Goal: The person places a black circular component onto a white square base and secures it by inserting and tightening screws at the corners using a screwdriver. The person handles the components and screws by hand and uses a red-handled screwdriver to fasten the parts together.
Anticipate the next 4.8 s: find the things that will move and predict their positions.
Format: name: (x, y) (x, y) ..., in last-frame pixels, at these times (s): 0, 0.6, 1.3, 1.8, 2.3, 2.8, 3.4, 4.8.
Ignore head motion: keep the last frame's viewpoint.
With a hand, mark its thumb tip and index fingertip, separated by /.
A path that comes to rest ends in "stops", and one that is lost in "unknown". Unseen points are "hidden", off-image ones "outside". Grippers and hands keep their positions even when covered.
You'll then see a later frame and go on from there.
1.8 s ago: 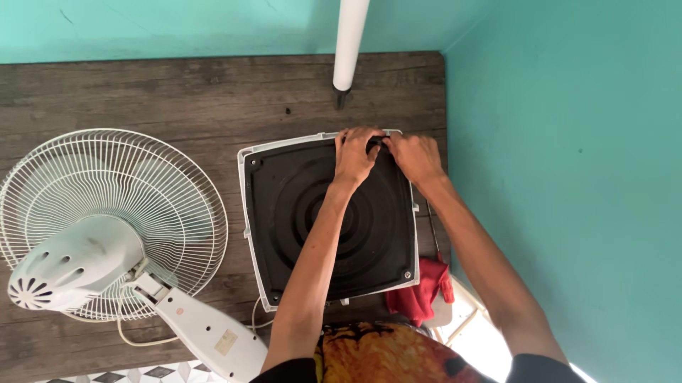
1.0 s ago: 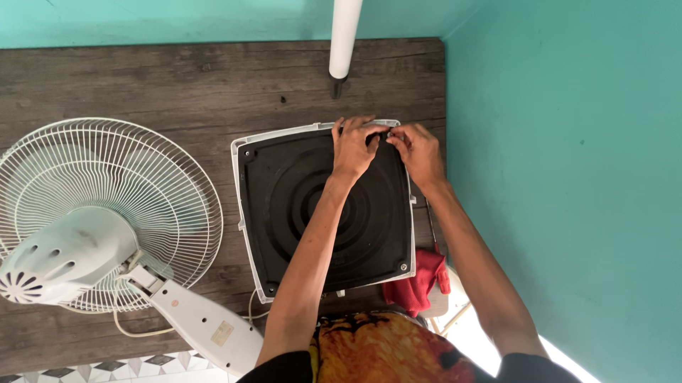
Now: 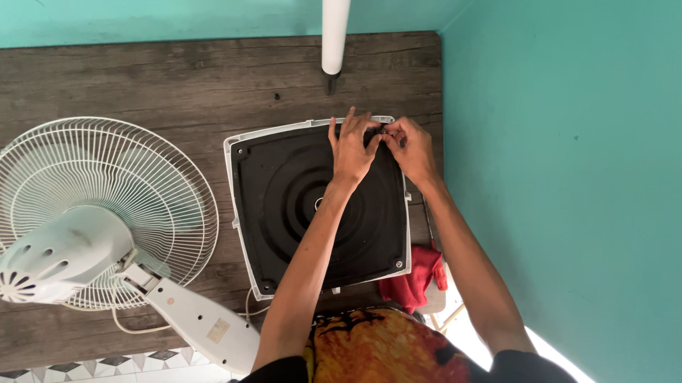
left hand: (381, 136)/(377, 121) (372, 135)/(374, 129) (378, 143)/(379, 135) (377, 143)/(379, 134) (377, 136)/(383, 127) (370, 135)/(383, 120) (375, 135)/(378, 110) (372, 133)/(376, 109)
right hand: (383, 136)/(390, 130) (387, 134)/(390, 124) (391, 126)/(392, 121) stops

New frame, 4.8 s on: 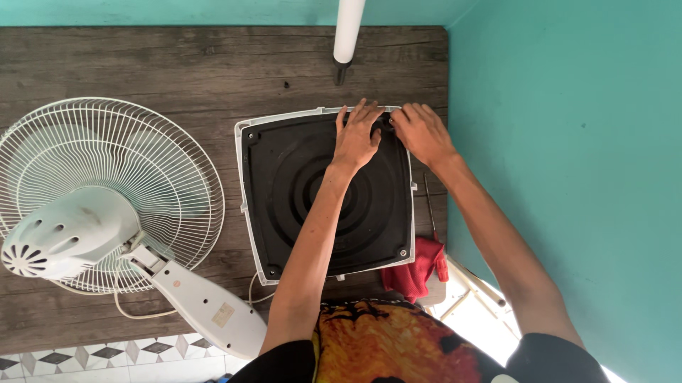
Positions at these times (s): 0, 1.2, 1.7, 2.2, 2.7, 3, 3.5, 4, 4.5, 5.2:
white square fan base with black plate: (326, 193) (326, 193) (326, 193) (326, 193) (326, 193) (326, 193) (326, 193) (298, 178) (298, 184) (289, 192)
small silver screw: (390, 121) (392, 144) hidden hidden hidden hidden hidden hidden hidden hidden
small silver screw: hidden hidden (313, 284) (317, 281) (311, 301) (295, 289) (249, 280) (245, 272) (240, 277) (237, 277)
left hand: (377, 132)/(382, 109) (323, 226)/(326, 211) (311, 290)/(306, 282) (316, 282)/(310, 277) (307, 296)/(311, 285) (292, 290)/(296, 283) (239, 257)/(234, 240) (248, 246)/(248, 226) (250, 246)/(253, 226) (249, 248)/(255, 233)
right hand: (396, 125)/(398, 120) (401, 233)/(402, 240) (328, 290)/(326, 276) (320, 282)/(322, 277) (316, 308)/(313, 300) (301, 298)/(299, 289) (256, 278)/(255, 274) (251, 269)/(250, 267) (247, 272)/(249, 274) (244, 273)/(246, 274)

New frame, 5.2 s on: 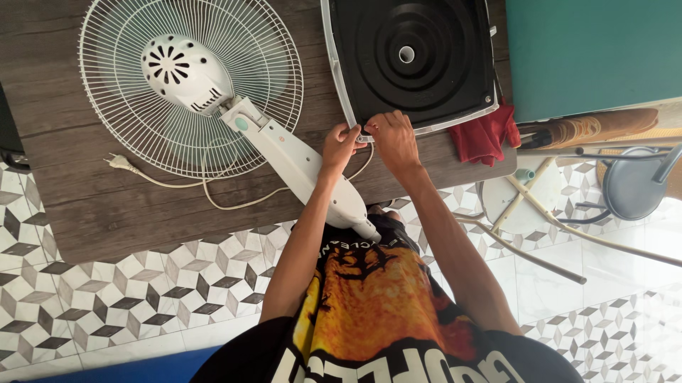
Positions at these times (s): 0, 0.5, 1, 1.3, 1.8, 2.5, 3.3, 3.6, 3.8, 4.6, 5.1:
left hand: (358, 127)/(354, 125) (359, 126)/(358, 124) (361, 131)/(357, 116) (368, 129)/(367, 119) (368, 128)/(366, 119) (369, 128)/(363, 123) (360, 122)/(348, 105) (359, 122)/(347, 105) (360, 122)/(351, 109) (359, 127)/(364, 123) (359, 127)/(356, 120)
right hand: (368, 128)/(371, 127) (364, 125)/(373, 127) (366, 119)/(373, 123) (367, 119)/(378, 126) (363, 122)/(383, 118) (366, 122)/(380, 121) (370, 127)/(373, 124) (369, 127)/(374, 124) (368, 127)/(374, 124) (367, 130)/(370, 126) (370, 129)/(381, 116)

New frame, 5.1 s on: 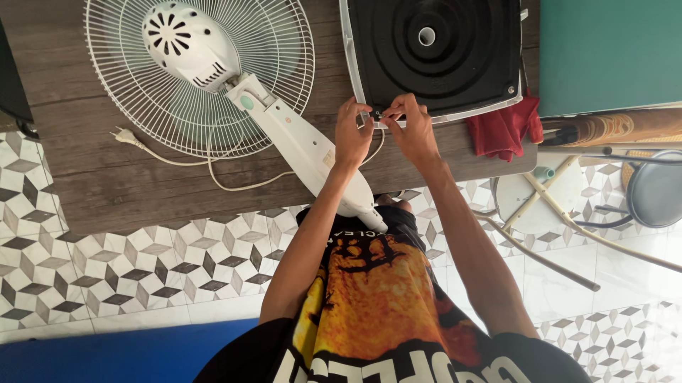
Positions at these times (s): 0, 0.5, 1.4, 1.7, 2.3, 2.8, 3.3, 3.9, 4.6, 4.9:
small silver screw: (377, 114) (378, 114) (380, 114) (386, 118) stops
left hand: (372, 117)/(369, 110) (371, 117)/(376, 116) (382, 123)/(371, 116) (388, 126)/(376, 117) (391, 129)/(377, 119) (389, 132)/(375, 119) (390, 131)/(374, 116) (391, 129)/(384, 114) (379, 128)/(368, 108) (379, 128)/(369, 108)
right hand: (384, 120)/(396, 107) (382, 114)/(382, 113) (384, 113)/(385, 114) (388, 117)/(392, 117) (391, 123)/(390, 120) (382, 120)/(397, 126) (379, 108)/(398, 126) (401, 115)/(401, 109) (388, 125)/(394, 124) (385, 119)/(393, 121)

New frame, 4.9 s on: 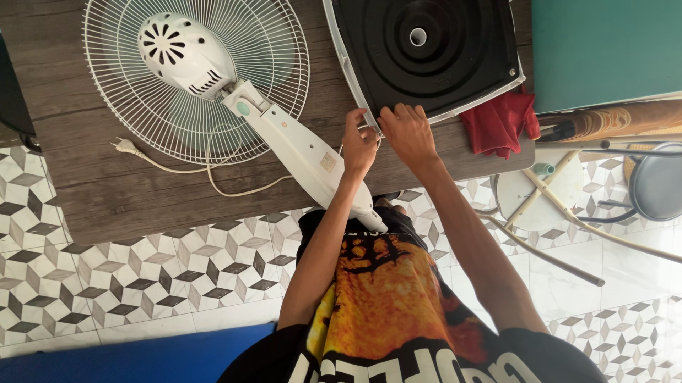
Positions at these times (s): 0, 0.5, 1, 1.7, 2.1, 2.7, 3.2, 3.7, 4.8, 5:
small silver screw: (383, 121) (387, 120) (386, 124) (506, 61) stops
small silver screw: hidden hidden hidden hidden hidden (408, 162) (393, 150) (382, 122) stops
left hand: (376, 129)/(365, 109) (378, 130)/(362, 108) (378, 133)/(358, 110) (420, 136)/(398, 129) (457, 139)/(437, 129) (336, 94)/(320, 79) (347, 105)/(343, 104) (372, 123)/(368, 124) stops
right hand: (381, 120)/(389, 121) (392, 126)/(388, 119) (388, 129)/(393, 127) (423, 162)/(427, 155) (402, 150)/(410, 143) (408, 160)/(416, 161) (393, 148)/(398, 146) (383, 127)/(388, 120) (379, 119)/(385, 119) (378, 119)/(388, 120)

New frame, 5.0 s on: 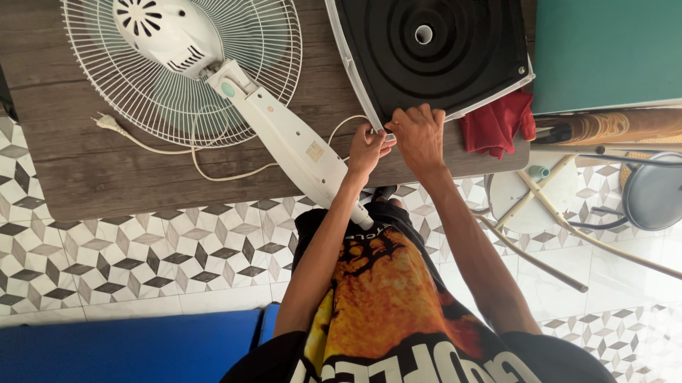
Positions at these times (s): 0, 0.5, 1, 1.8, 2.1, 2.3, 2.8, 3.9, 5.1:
red-handled screwdriver: (526, 109) (526, 109) (526, 109) (526, 109) (526, 109) (526, 109) (526, 109) (541, 120) (597, 112)
small silver screw: (388, 126) (384, 123) (391, 124) (390, 121) (390, 120) (403, 128) (394, 119) stops
left hand: (382, 129)/(379, 125) (385, 133)/(378, 124) (383, 133)/(377, 125) (383, 134)/(376, 125) (384, 134)/(377, 125) (381, 136)/(375, 129) (424, 145)/(413, 137) (510, 128)/(506, 125) (408, 123)/(435, 90)
right hand: (388, 124)/(398, 126) (381, 119)/(397, 126) (393, 130)/(397, 119) (401, 129)/(396, 123) (398, 128)/(397, 123) (399, 129)/(413, 129) (508, 141)/(525, 131) (570, 124)/(585, 107) (617, 119)/(644, 108)

